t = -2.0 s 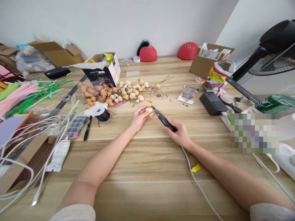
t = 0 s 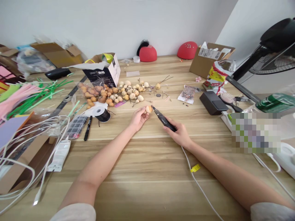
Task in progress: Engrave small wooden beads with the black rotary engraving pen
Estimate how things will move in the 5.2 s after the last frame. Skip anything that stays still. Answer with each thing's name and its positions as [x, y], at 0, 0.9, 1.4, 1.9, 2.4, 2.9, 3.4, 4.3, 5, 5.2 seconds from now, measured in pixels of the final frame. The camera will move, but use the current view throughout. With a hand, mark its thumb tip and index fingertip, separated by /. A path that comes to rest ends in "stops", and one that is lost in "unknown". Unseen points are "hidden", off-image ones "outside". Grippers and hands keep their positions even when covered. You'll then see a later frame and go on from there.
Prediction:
small pale wooden bead: [148, 109] [145, 112] [146, 113] [148, 114] [149, 112] [147, 111] [153, 115] [148, 116] stops
left hand: [147, 108]/[146, 107] [143, 102]/[143, 109] [144, 104]/[144, 102] [150, 107]/[150, 110] [154, 113]/[151, 107] [153, 111]/[150, 106] [163, 118]/[155, 112] stops
right hand: [165, 127]/[162, 117] [164, 127]/[163, 117] [164, 127]/[162, 117] [167, 127]/[163, 116] [166, 126]/[162, 114] [166, 126]/[163, 114] [164, 128]/[169, 124] [283, 137]/[291, 149] [274, 144]/[287, 149] outside

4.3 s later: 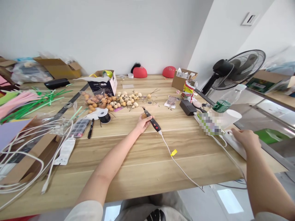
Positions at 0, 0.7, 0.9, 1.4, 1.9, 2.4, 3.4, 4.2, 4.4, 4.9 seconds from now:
small pale wooden bead: [143, 117] [143, 117] [144, 116] [144, 116] [136, 109] [140, 111] stops
left hand: [154, 117]/[147, 114] [153, 117]/[147, 114] [154, 117]/[147, 114] [154, 116]/[147, 114] [141, 109]/[137, 106] [144, 113]/[142, 109] stops
right hand: [231, 128]/[236, 134] [228, 133]/[233, 134] [247, 132]/[246, 132] [153, 129]/[152, 121] [155, 124]/[154, 118] [153, 125]/[150, 117] stops

